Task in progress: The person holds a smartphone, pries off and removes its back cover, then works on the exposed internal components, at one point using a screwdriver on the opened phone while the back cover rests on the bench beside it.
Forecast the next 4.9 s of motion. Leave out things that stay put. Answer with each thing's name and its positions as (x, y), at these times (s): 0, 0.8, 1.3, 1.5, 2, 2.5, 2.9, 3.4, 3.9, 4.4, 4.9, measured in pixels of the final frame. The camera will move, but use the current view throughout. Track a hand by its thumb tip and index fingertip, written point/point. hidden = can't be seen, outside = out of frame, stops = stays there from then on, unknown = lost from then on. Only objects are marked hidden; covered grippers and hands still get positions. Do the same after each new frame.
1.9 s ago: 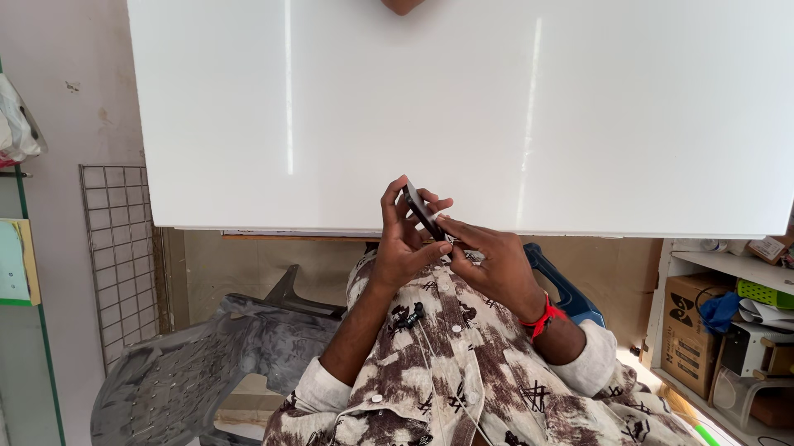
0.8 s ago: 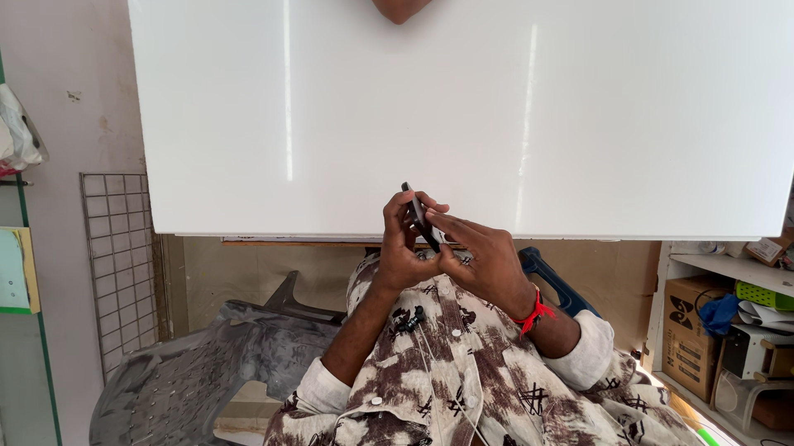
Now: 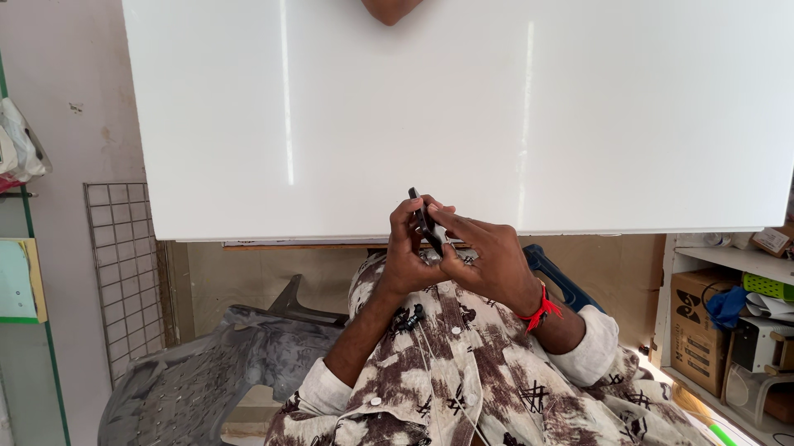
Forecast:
black smartphone body: (426, 223) (433, 223) (433, 221) (433, 217) (431, 225) (430, 218) (438, 231) (426, 250) (422, 225) (409, 216) (402, 212)
dark phone back cover: (429, 222) (435, 225) (438, 223) (438, 219) (446, 226) (434, 214) (445, 226) (438, 230) (426, 217) (407, 207) (402, 210)
left hand: (462, 262)/(422, 202) (464, 252)/(433, 205) (468, 254)/(434, 204) (469, 250)/(434, 203) (467, 259)/(422, 208) (464, 247)/(418, 182) (469, 249)/(428, 195) (464, 252)/(414, 224) (375, 198)/(410, 171) (366, 183)/(394, 141) (364, 192)/(384, 134)
right hand: (449, 248)/(431, 205) (454, 246)/(437, 203) (452, 238)/(440, 206) (455, 233)/(442, 208) (467, 222)/(459, 217) (446, 219)/(439, 197) (457, 216)/(452, 213) (458, 230)/(449, 225) (441, 239)/(431, 234) (423, 252)/(415, 247) (424, 264)/(418, 254)

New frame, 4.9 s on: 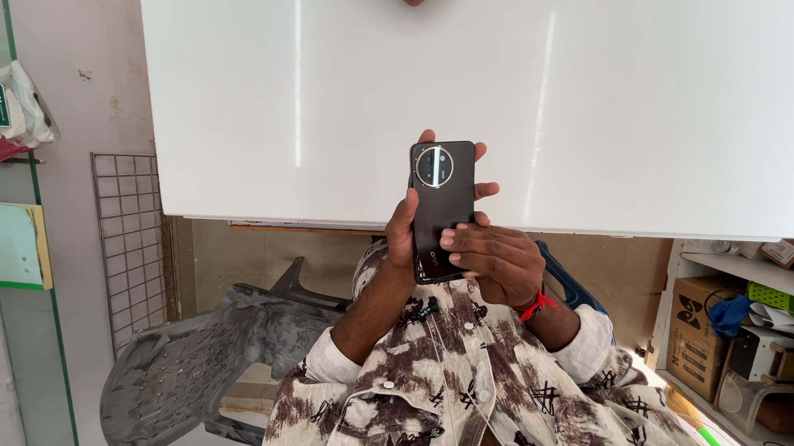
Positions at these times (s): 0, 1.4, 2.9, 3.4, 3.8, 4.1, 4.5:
black smartphone body: (443, 212) (431, 212) (432, 199) (444, 210) (446, 207) (438, 207) (447, 206)
dark phone back cover: (443, 209) (433, 209) (435, 195) (446, 204) (449, 202) (440, 203) (448, 205)
left hand: (408, 188)/(430, 131) (398, 194)/(399, 148) (460, 238)/(390, 147) (471, 246)/(404, 160) (473, 239)/(416, 169) (462, 227)/(416, 167) (467, 236)/(422, 181)
right hand: (461, 265)/(456, 255) (443, 251)/(438, 233) (461, 227)/(461, 213) (480, 230)/(479, 218) (465, 229)/(469, 204) (459, 223)/(455, 203) (460, 225)/(464, 207)

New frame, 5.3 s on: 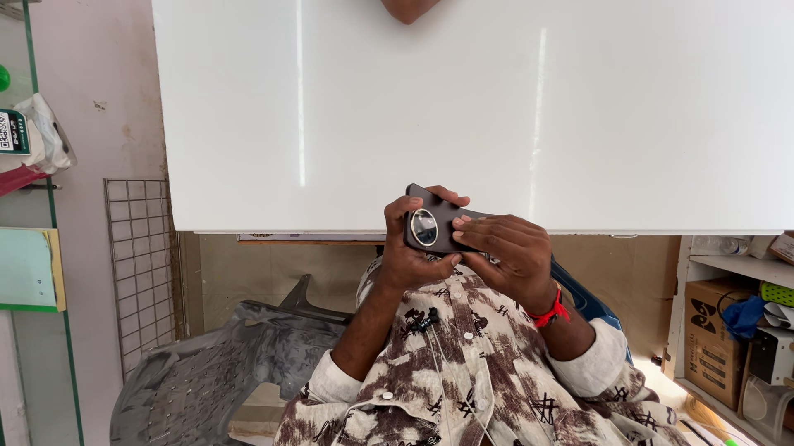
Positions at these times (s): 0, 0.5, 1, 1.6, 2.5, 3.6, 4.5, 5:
black smartphone body: (453, 224) (463, 265) (467, 274) (477, 278) (475, 283) (475, 278) (472, 212) (471, 190)
dark phone back cover: (453, 225) (464, 269) (470, 280) (481, 285) (478, 291) (484, 284) (477, 216) (473, 192)
left hand: (461, 259)/(421, 201) (459, 302)/(446, 236) (466, 315)/(453, 258) (472, 319)/(470, 241) (487, 314)/(477, 258) (495, 304)/(484, 248) (471, 234)/(480, 193) (476, 209)/(490, 160)
right hand: (457, 249)/(455, 233) (477, 259)/(490, 239) (483, 268)/(483, 258) (492, 275)/(493, 261) (488, 272)/(492, 268) (482, 273)/(487, 269) (466, 196)/(471, 187) (465, 164)/(467, 159)

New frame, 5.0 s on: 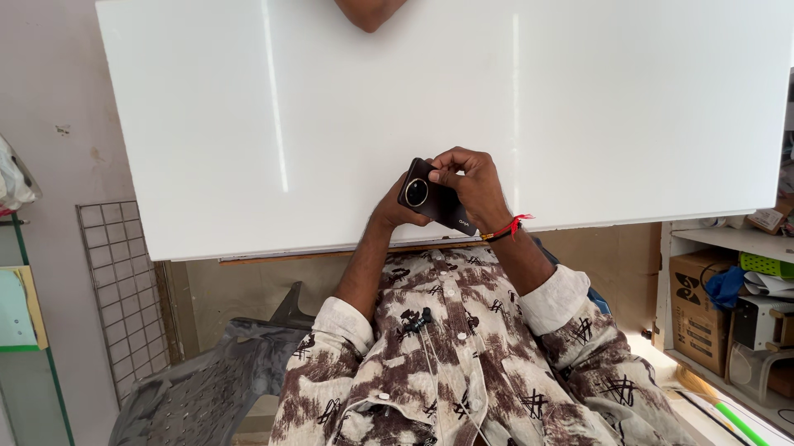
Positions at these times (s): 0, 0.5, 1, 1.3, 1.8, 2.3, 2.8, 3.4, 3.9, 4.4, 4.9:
black smartphone body: (437, 198) (435, 203) (435, 211) (436, 210) (434, 206) (437, 198) (430, 200) (391, 198) (378, 200) (400, 192) (412, 184)
dark phone back cover: (439, 201) (437, 207) (437, 213) (438, 213) (444, 222) (455, 215) (483, 205) (568, 216) (493, 201) (483, 203) (494, 200)
left hand: (443, 217)/(453, 166) (441, 224)/(456, 175) (439, 228)/(454, 185) (443, 228)/(457, 184) (443, 228)/(458, 185) (452, 223)/(462, 186) (441, 229)/(450, 176) (376, 201)/(410, 150) (364, 186)/(392, 149) (416, 181)/(386, 162) (434, 176)/(375, 144)
right hand: (428, 173)/(429, 169) (434, 181)/(439, 177) (428, 195)/(431, 189) (429, 191)/(432, 186) (435, 197)/(438, 191) (456, 187)/(455, 184) (489, 185)/(487, 187) (602, 180)/(592, 181) (546, 149)/(473, 130) (490, 178)/(485, 158) (501, 172)/(500, 151)

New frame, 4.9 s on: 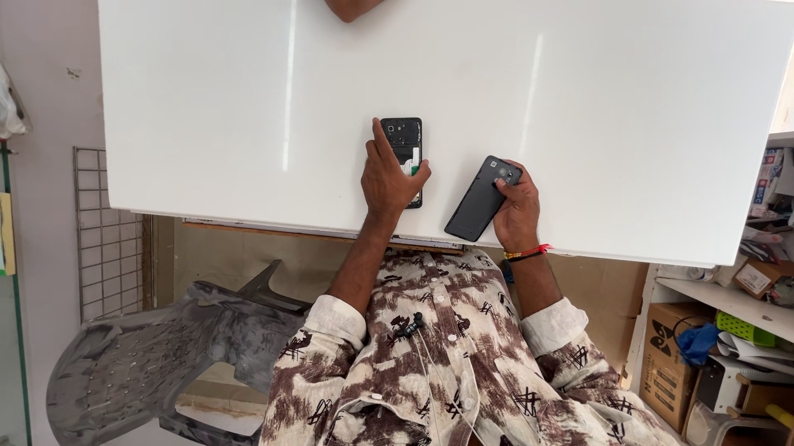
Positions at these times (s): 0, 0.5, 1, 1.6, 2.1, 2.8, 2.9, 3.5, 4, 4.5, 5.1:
black smartphone body: (401, 162) (474, 142) stops
dark phone back cover: (483, 198) (456, 206) (435, 207) (435, 199) (458, 176) (385, 159) (383, 146) (407, 159) (407, 166) (387, 160) (420, 166)
left hand: (428, 161)/(373, 113) (429, 165)/(374, 121) (437, 194)/(437, 186) (438, 183)/(439, 179) (460, 157)/(461, 156) (375, 141)/(377, 125) (356, 139)/(369, 112) (367, 146)/(413, 128) (373, 148)/(423, 150) (341, 140)/(403, 131) (373, 144)/(439, 142)
right hand: (496, 169)/(501, 148) (460, 177)/(464, 154) (449, 165)/(450, 152) (526, 138)/(520, 157) (511, 165)/(509, 156) (571, 154)/(562, 176) (554, 150)/(548, 181) (393, 151)/(390, 134) (409, 193)/(410, 189) (490, 289)/(510, 285) (453, 214)/(447, 206)

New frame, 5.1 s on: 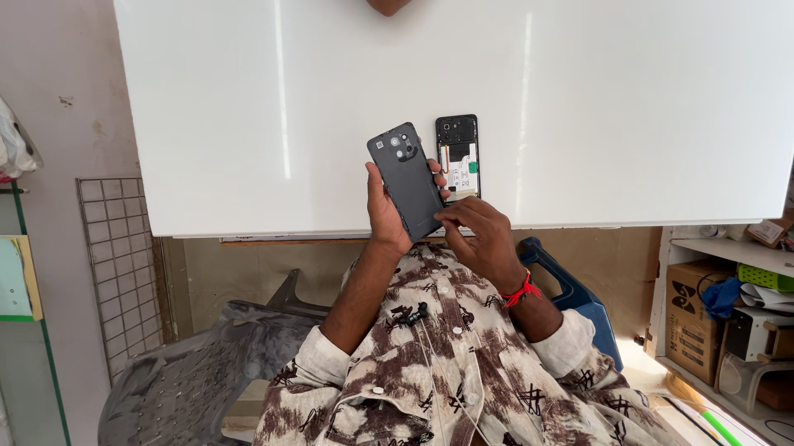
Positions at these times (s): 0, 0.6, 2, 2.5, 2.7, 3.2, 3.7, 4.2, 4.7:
dark phone back cover: (408, 181) (415, 178) (421, 187) (433, 200) (439, 203) (420, 200) (413, 194) (442, 203) (447, 215)
left hand: (364, 165)/(424, 158) (382, 165)/(434, 171) (385, 170)/(430, 163) (443, 197)/(438, 189) (448, 197)/(440, 188) (430, 198)/(427, 201) (425, 192)/(424, 196) (452, 202)/(448, 199) (455, 216)/(451, 213)
right hand: (442, 223)/(436, 216) (423, 229)/(428, 229) (447, 203)/(449, 207) (458, 195)/(463, 195) (469, 193)/(472, 194) (555, 179)/(550, 182) (527, 254)/(527, 255) (463, 185)/(466, 171) (462, 178)/(470, 186)

